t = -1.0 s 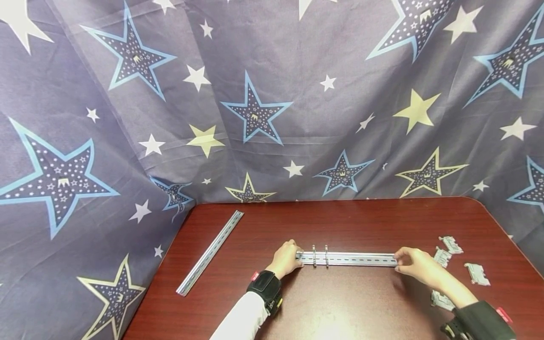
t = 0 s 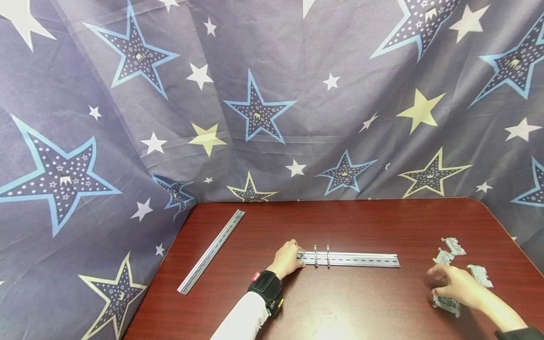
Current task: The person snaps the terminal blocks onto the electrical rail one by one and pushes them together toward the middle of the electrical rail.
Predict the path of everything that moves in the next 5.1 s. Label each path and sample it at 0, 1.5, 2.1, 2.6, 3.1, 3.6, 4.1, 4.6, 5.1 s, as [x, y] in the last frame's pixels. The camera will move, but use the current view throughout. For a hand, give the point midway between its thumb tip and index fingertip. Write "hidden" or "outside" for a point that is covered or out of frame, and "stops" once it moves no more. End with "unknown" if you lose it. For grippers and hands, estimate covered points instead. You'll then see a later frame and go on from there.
gray terminal block: [446, 304] [442, 297] [441, 297] [441, 297] [439, 299] [437, 299] [428, 293] [414, 283] [390, 268]
right hand: [417, 281] [424, 294] [425, 294] [425, 293] [425, 297] [423, 295] [414, 286] [400, 277] [379, 264]

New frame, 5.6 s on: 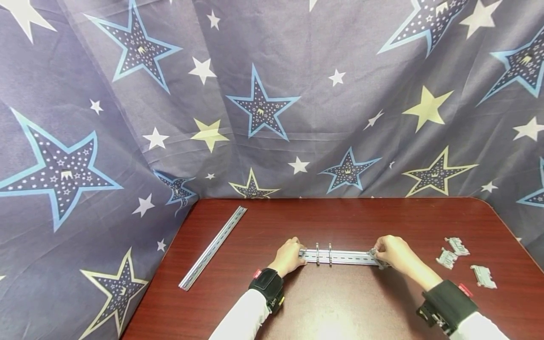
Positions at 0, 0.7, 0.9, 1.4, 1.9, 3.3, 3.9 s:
gray terminal block: [378, 258] [358, 252] [356, 252] [349, 255] [345, 256] stops
right hand: [365, 253] [349, 247] [347, 247] [341, 250] [337, 251] [336, 245] [335, 242]

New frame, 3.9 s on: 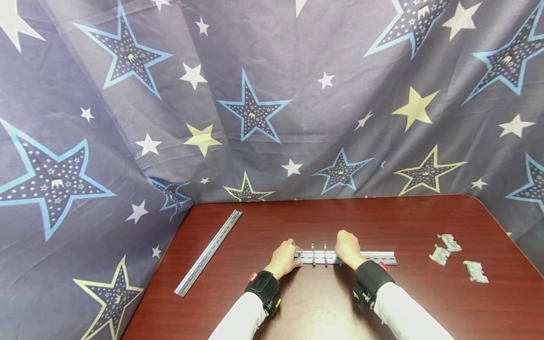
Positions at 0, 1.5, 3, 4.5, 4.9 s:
left hand: [291, 257] [291, 257] [291, 257] [315, 241] [326, 246]
right hand: [329, 243] [332, 237] [362, 257] stops

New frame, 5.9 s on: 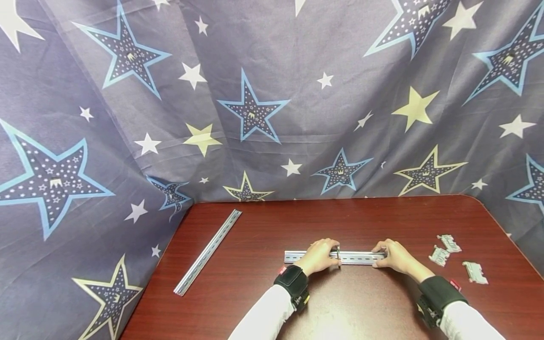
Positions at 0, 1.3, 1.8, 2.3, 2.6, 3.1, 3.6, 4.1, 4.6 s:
gray terminal block: [324, 255] [324, 255] [324, 255] [324, 255] [325, 256] [325, 256] [328, 256] [334, 256] [336, 256]
left hand: [328, 252] [334, 249] [322, 246] [316, 247] [316, 251] [316, 252] [319, 252] [325, 252] [328, 251]

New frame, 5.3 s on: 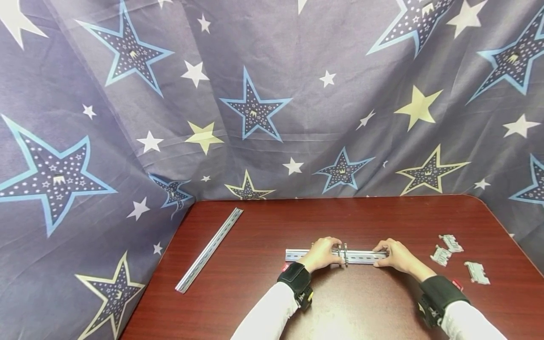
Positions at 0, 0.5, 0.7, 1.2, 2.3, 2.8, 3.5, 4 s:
gray terminal block: [313, 253] [313, 253] [313, 253] hidden [313, 254] [313, 254] [319, 254] [326, 254]
left hand: [332, 252] [335, 252] [336, 251] [327, 244] [306, 248] [304, 251] [311, 251] [317, 251]

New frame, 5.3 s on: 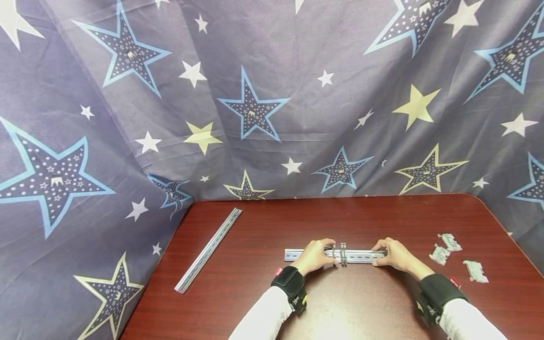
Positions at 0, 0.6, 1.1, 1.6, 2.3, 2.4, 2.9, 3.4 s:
slotted metal DIN rail: [340, 256] [340, 256] [340, 256] [340, 256] [340, 256] [339, 256] [339, 254] [336, 245]
gray terminal block: [334, 254] [338, 254] [339, 254] [340, 254] [340, 254] [339, 254] [339, 252] [336, 243]
gray terminal block: [342, 254] [342, 254] [342, 254] [342, 254] [342, 254] [342, 254] [341, 252] [339, 243]
gray terminal block: [345, 254] [345, 254] [345, 254] [345, 254] [345, 254] [345, 254] [344, 252] [342, 243]
left hand: [325, 250] [330, 251] [331, 251] [317, 251] [294, 255] [294, 255] [292, 253] [292, 246]

